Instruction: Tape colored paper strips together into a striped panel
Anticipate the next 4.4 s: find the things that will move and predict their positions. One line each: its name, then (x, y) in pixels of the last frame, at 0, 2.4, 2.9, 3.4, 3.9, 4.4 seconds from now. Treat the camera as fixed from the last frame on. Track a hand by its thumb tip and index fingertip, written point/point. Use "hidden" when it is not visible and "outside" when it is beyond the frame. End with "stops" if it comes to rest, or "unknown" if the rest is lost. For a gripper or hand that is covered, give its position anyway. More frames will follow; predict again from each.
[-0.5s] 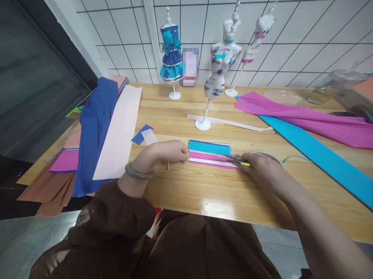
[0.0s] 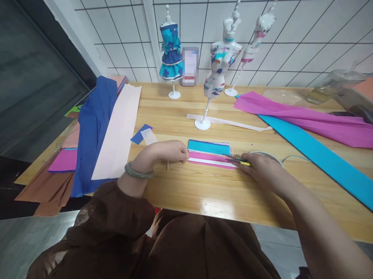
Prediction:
thread snips with yellow and green handles: (240, 161) (288, 192) (241, 214) (238, 205) stops
roll of white tape: (263, 162) (240, 173) stops
long white tape strip: (209, 161) (200, 202) stops
left hand: (185, 160)/(182, 164) (227, 188)/(225, 188) (228, 192)/(222, 191) (223, 190)/(219, 191) (223, 190)/(219, 190) (225, 187)/(220, 189)
right hand: (237, 163)/(237, 161) (260, 188)/(251, 173) (245, 212)/(245, 240) (241, 201)/(238, 224) stops

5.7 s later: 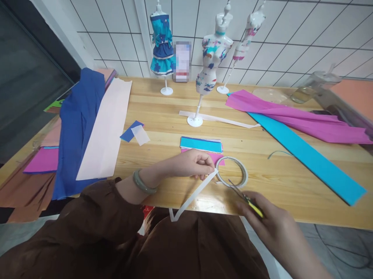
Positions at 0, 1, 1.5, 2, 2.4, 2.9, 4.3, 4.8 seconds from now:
thread snips with yellow and green handles: (248, 201) (264, 153) (223, 142) (257, 130) (258, 128) (255, 130) (250, 132) (234, 140)
long white tape strip: (195, 193) (198, 184) (201, 182) (218, 161) (217, 156) (200, 131) (195, 135) (200, 142)
small dark blue paper piece: (129, 133) (129, 133) (129, 133) (129, 133) (129, 133) (129, 133) (130, 127) (163, 93)
small pale pink paper piece: (140, 135) (140, 135) (140, 135) (140, 135) (140, 135) (140, 135) (143, 120) (170, 103)
small teal and magenta paper piece: hidden hidden hidden hidden hidden hidden (130, 134) (133, 126)
left hand: (215, 173)/(211, 175) (213, 155)/(207, 158) (214, 152)/(209, 158) (218, 179)/(215, 179) (208, 171)/(209, 173) (187, 134)/(183, 138) (180, 132)/(180, 134) (182, 134)/(182, 135)
right hand: (238, 207)/(236, 200) (248, 157)/(246, 159) (214, 151)/(217, 157) (240, 137)/(240, 142) (243, 137)/(253, 146) (240, 138)/(241, 143) (237, 135)/(227, 136) (222, 150)/(218, 154)

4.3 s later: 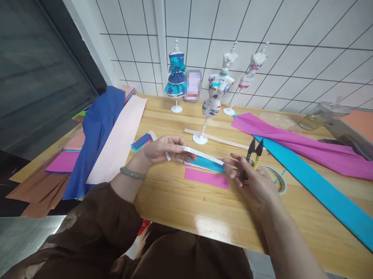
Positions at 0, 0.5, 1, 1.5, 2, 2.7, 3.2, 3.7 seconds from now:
thread snips with yellow and green handles: (253, 156) (237, 162) (242, 159) (242, 158) (248, 159) (278, 156) (216, 170) (215, 170)
long white tape strip: (198, 153) (202, 160) (202, 148) (205, 152) (212, 151) (216, 152) (204, 149) (207, 153)
small dark blue paper piece: (141, 140) (173, 114) stops
small pale pink paper piece: (153, 136) (178, 123) stops
small teal and magenta paper piece: (140, 146) (144, 140) stops
left hand: (184, 150)/(185, 151) (186, 151)/(186, 152) (180, 138)/(182, 129) (187, 144)/(194, 135) (194, 146)/(197, 140) (197, 154)/(199, 148) (205, 156)/(201, 147) (208, 162)/(203, 152)
right hand: (240, 158)/(230, 157) (224, 171)/(221, 174) (227, 166)/(226, 174) (228, 166)/(226, 173) (231, 165)/(228, 164) (264, 154)/(251, 155) (221, 170)/(222, 189) (219, 169)/(222, 187)

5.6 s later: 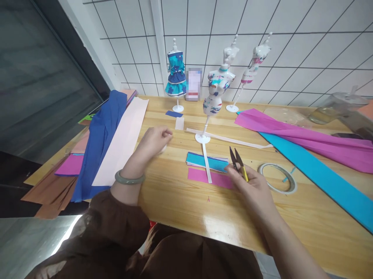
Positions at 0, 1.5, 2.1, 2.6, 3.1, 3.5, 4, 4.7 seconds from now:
thread snips with yellow and green handles: (238, 164) (234, 166) (240, 160) (248, 162) (239, 167) (235, 169) (246, 161) (229, 165)
long white tape strip: (207, 163) (199, 154) (199, 154) (203, 170) (214, 169) (213, 169) (205, 162) (210, 160)
left hand: (173, 138)/(174, 137) (207, 155)/(207, 159) (206, 159)/(210, 159) (206, 175)/(213, 165) (202, 168)/(205, 170) (196, 170)/(201, 174) (205, 162)/(203, 163) (211, 159)/(208, 159)
right hand: (229, 169)/(229, 176) (217, 170)/(222, 174) (221, 168)/(233, 173) (229, 170)/(238, 173) (228, 174)/(231, 175) (226, 176)/(228, 176) (228, 167)/(237, 173) (211, 173)/(223, 176)

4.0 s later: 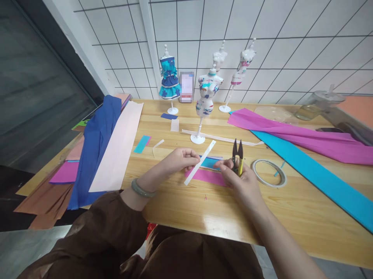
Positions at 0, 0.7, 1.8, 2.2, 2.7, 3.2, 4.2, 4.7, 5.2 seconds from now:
thread snips with yellow and green handles: (238, 158) (223, 163) (228, 160) (224, 163) (216, 172) (214, 172) (213, 169) stops
long white tape strip: (200, 162) (205, 159) (206, 162) (197, 150) (191, 142) (192, 143) stops
left hand: (201, 162)/(199, 163) (205, 158)/(204, 159) (211, 172)/(206, 173) (204, 159)/(201, 160) (199, 152)/(196, 153) (202, 154)/(197, 154) stops
right hand: (221, 165)/(231, 170) (206, 172)/(218, 174) (209, 173)/(223, 174) (227, 161)/(218, 174) (216, 166)/(207, 176) (213, 169)/(219, 185) stops

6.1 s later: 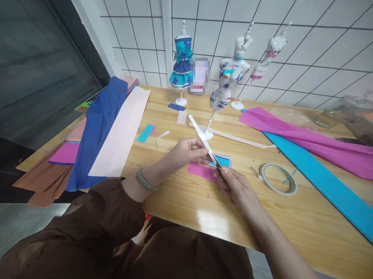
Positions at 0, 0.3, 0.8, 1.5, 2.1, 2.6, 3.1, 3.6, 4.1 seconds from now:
thread snips with yellow and green handles: (219, 167) (219, 167) (218, 166) (217, 165) (219, 168) (220, 172) (234, 164) stops
long white tape strip: (203, 139) (203, 140) (203, 139) (203, 139) (203, 139) (200, 136) (205, 145) (207, 148) (206, 148)
left hand: (213, 152)/(207, 152) (212, 152)/(207, 152) (213, 152)/(207, 153) (212, 152)/(207, 153) (211, 152)/(208, 155) (208, 148)/(202, 150) (213, 156)/(207, 157) (214, 159)/(208, 161) (212, 159)/(212, 161)
right hand: (221, 168)/(228, 186) (221, 168)/(226, 186) (221, 168)/(225, 186) (220, 168)/(226, 185) (219, 168)/(226, 186) (221, 168)/(213, 179) (218, 170)/(224, 170) stops

